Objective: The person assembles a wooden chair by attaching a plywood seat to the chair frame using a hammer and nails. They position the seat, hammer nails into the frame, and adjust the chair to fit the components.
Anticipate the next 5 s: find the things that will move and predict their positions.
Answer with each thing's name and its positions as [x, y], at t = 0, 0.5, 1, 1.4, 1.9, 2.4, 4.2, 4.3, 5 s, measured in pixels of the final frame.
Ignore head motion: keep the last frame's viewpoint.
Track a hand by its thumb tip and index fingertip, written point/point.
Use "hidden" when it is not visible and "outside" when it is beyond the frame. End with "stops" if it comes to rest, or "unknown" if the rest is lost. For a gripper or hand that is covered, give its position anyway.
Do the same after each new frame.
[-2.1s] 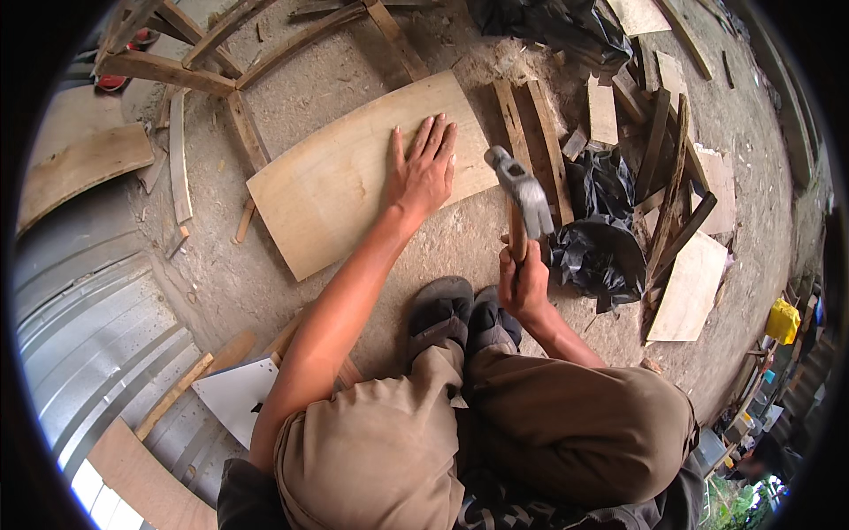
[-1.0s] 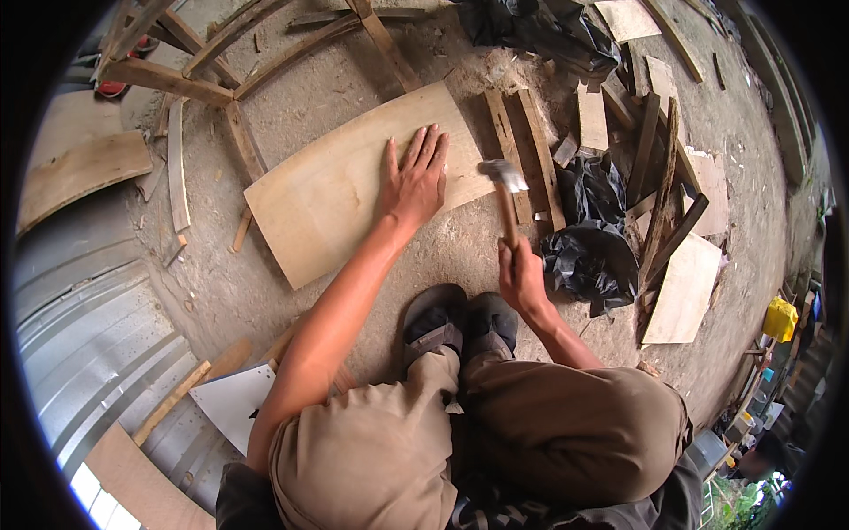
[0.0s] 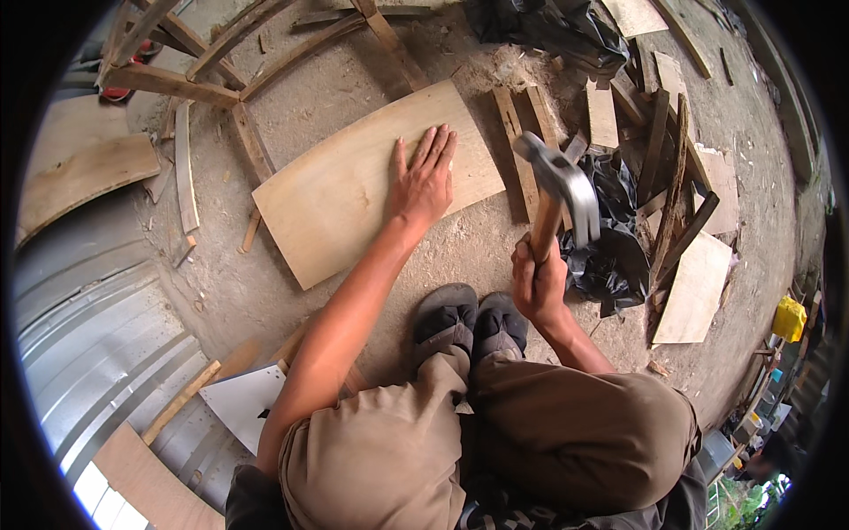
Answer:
claw hammer with wooden handle: [549, 215] [497, 213] [507, 213] [571, 152] [578, 167] stops
plywood chair panel: [370, 180] [370, 180] [370, 180] [383, 174] [373, 182] [414, 152] [417, 77] [412, 75] [408, 91]
wooden chair frame: [240, 66] [240, 66] [240, 66] [252, 49] [247, 49] [206, 72] [98, 216] [100, 218] [150, 218]
left hand: [445, 166]/[452, 133] [446, 168]/[450, 130] [443, 166]/[447, 129] [388, 129]/[361, 111] [393, 133]/[353, 137] [405, 80]/[371, 109] [74, 113]/[77, 143] [96, 117]/[94, 147] [372, 151]/[334, 97]
right hand: [523, 246]/[521, 248] [504, 247]/[509, 244] [502, 245]/[513, 247] [578, 190]/[587, 187] [467, 247]/[470, 240] [492, 128]/[500, 119] [472, 67]/[475, 77] [474, 66]/[476, 77] [501, 119]/[498, 113]

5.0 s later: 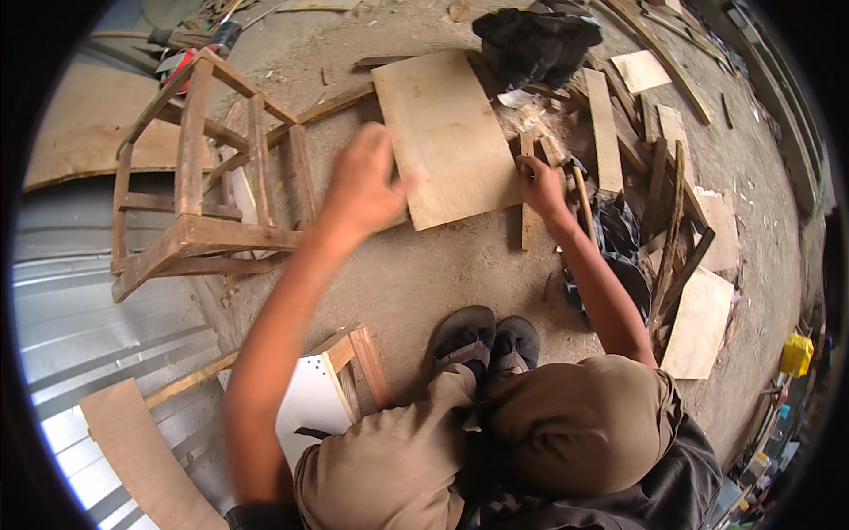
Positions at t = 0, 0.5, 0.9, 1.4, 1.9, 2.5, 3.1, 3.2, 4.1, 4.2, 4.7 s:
wooden chair frame: [239, 179] [255, 168] [252, 174] [248, 177] [244, 185] [252, 187] [255, 181] [255, 189] [252, 191] [256, 187] [259, 207]
dark wooden slat: [391, 61] [391, 61] [391, 61] [391, 61] [391, 61] [391, 61] [421, 50] [402, 51] [319, 97] [321, 96] [330, 117]
left hand: [419, 175]/[393, 128] [457, 219]/[471, 181] [424, 194]/[401, 206] [430, 207]/[402, 206] [429, 208]/[403, 217] [431, 215]/[405, 223] [434, 217]/[411, 229] [433, 219]/[410, 231] [439, 205]/[414, 228] [443, 203]/[412, 235] [442, 209]/[419, 234]
right hand: [521, 165]/[519, 161] [552, 218]/[555, 191] [506, 181]/[513, 178] [502, 194]/[519, 180] [508, 196]/[523, 182] [513, 137]/[517, 120] [478, 46]/[470, 34] [461, 39]/[453, 27] [349, 92]/[344, 81] [356, 85]/[347, 76] [356, 73]/[335, 66]

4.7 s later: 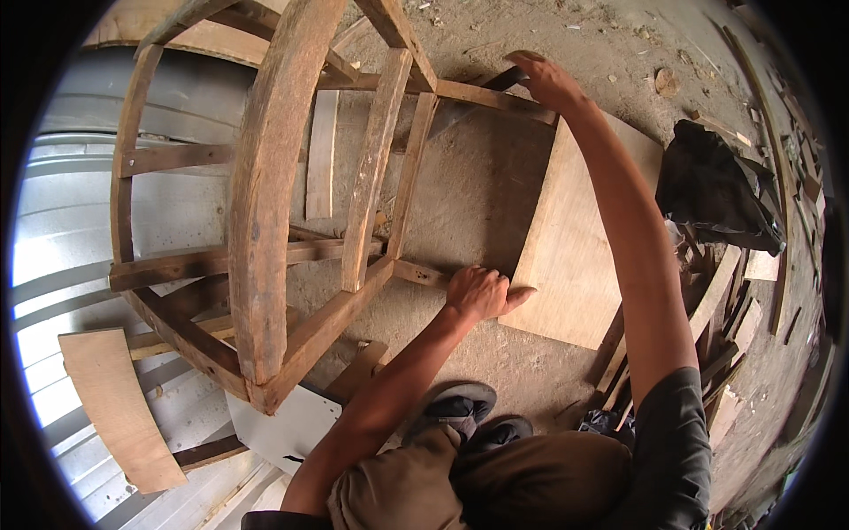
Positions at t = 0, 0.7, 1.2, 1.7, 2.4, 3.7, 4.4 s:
plywood chair panel: [578, 232] [585, 229] [582, 242] [580, 251] [584, 264] stops
wooden chair frame: [338, 185] [346, 157] [348, 147] [357, 149] [372, 170] stops
dark wooden slat: [471, 103] [490, 90] stops
left hand: [531, 291]/[492, 293] [537, 251]/[509, 253] [536, 257]/[509, 258] [528, 267]/[506, 261] [568, 321]/[583, 287] [559, 328]/[571, 322] [553, 328]/[566, 319]
right hand: [527, 72]/[509, 49] [620, 272]/[638, 258] [596, 317]/[602, 311] [585, 332]/[611, 322] [597, 363]/[622, 353] [606, 429]/[606, 424] [610, 436]/[611, 434]

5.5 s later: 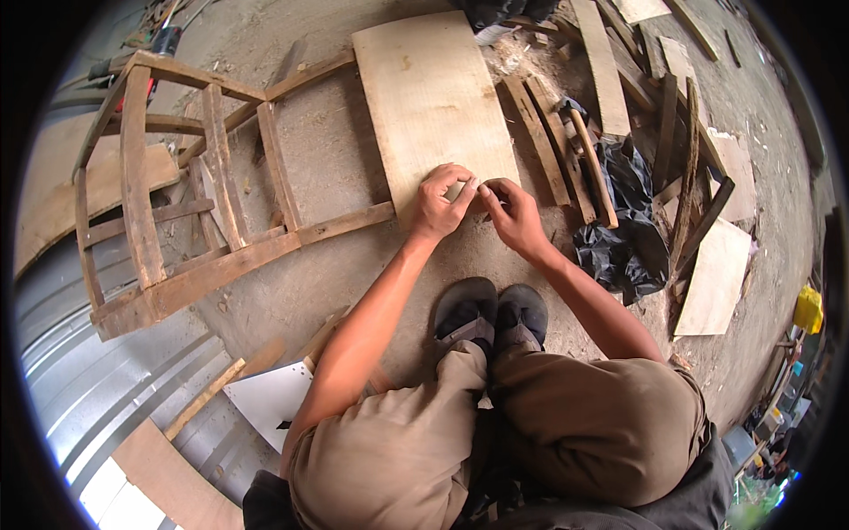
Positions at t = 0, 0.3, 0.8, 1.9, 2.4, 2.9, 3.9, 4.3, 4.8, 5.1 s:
claw hammer with wooden handle: [592, 162] [592, 162] [592, 162] [611, 132] [458, 241] [458, 228] [455, 235] [455, 234] [455, 226] [455, 223]
small metal nail: [478, 187] [416, 188] [405, 204] [413, 203] [407, 202] [412, 199] stops
left hand: [474, 181]/[471, 180] [415, 190]/[413, 190] [403, 205]/[401, 202] [412, 206]/[408, 203] [410, 206]/[405, 203] [413, 206]/[408, 201] [411, 204]/[406, 202] [410, 207]/[402, 206] [411, 206]/[387, 186] [419, 218]/[387, 199]
right hand: [480, 198]/[481, 188] [472, 216]/[465, 188] [473, 216]/[466, 186] [606, 165]/[612, 166] [486, 280]/[487, 257] [483, 273]/[485, 252] [485, 272]/[485, 252] [485, 273]/[486, 250] stops

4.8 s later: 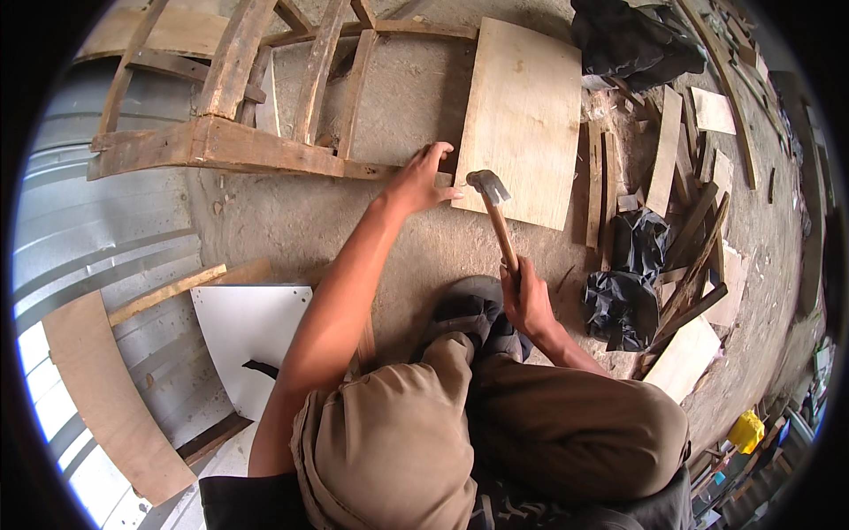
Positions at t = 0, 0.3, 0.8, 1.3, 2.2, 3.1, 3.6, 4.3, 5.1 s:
claw hammer with wooden handle: [499, 223] [503, 220] [512, 239] [507, 247] [501, 250] [561, 257] [541, 253] [495, 215] [497, 262]
left hand: [461, 189]/[444, 160] [462, 202]/[436, 173] [462, 201]/[438, 166] [453, 201]/[443, 170] [451, 197]/[443, 166] [438, 197]/[443, 167] [437, 196]/[444, 167] [434, 197]/[442, 168] [472, 161]/[449, 152]
right hand: [502, 275]/[512, 257] [507, 275]/[518, 252] [513, 290]/[520, 275] [502, 277]/[505, 270] [513, 284]/[508, 296] [524, 288]/[520, 279] [522, 275]/[514, 279] [512, 255]/[517, 274] [539, 288]/[549, 281]

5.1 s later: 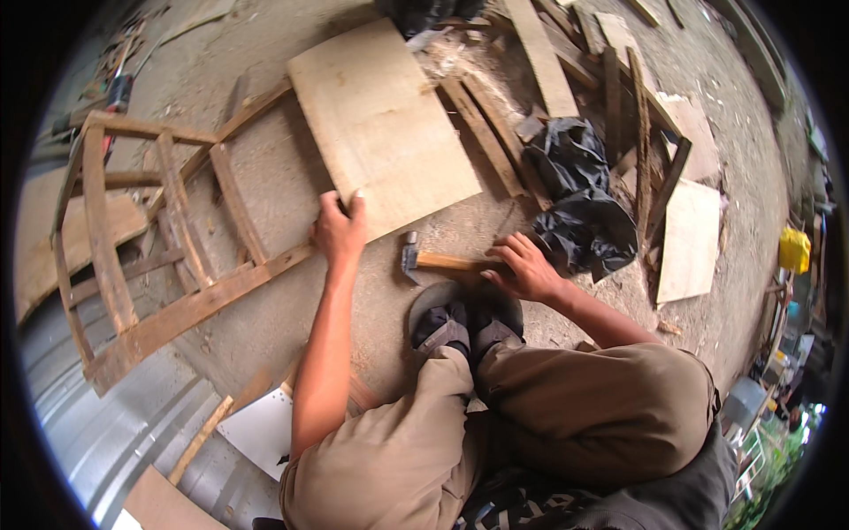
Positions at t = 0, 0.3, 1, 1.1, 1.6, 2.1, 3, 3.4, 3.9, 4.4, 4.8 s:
claw hammer with wooden handle: [444, 261] [453, 266] [453, 266] [453, 266] [453, 266] [453, 266] [453, 266] [453, 266] [446, 263] [494, 253] [485, 209]
small metal nail: hidden hidden hidden hidden [486, 182] [448, 200] [440, 180] [439, 177] [445, 180] stops
left hand: [359, 194]/[339, 198] [426, 186]/[407, 152] [450, 208]/[443, 170] [452, 209]/[443, 170] [424, 192]/[421, 176] [447, 207]/[441, 195] [436, 179]/[432, 173] [437, 180]/[436, 175] [443, 182]/[440, 176] stops
right hand: [487, 267]/[493, 254] [577, 201]/[576, 229] [585, 233]/[589, 231] [595, 233]/[604, 230] [487, 181]/[490, 191] [452, 188]/[448, 201] [471, 214]/[453, 196] [478, 239]/[465, 223] [462, 279]/[467, 255] [513, 265]/[515, 252] [493, 240]/[500, 226]

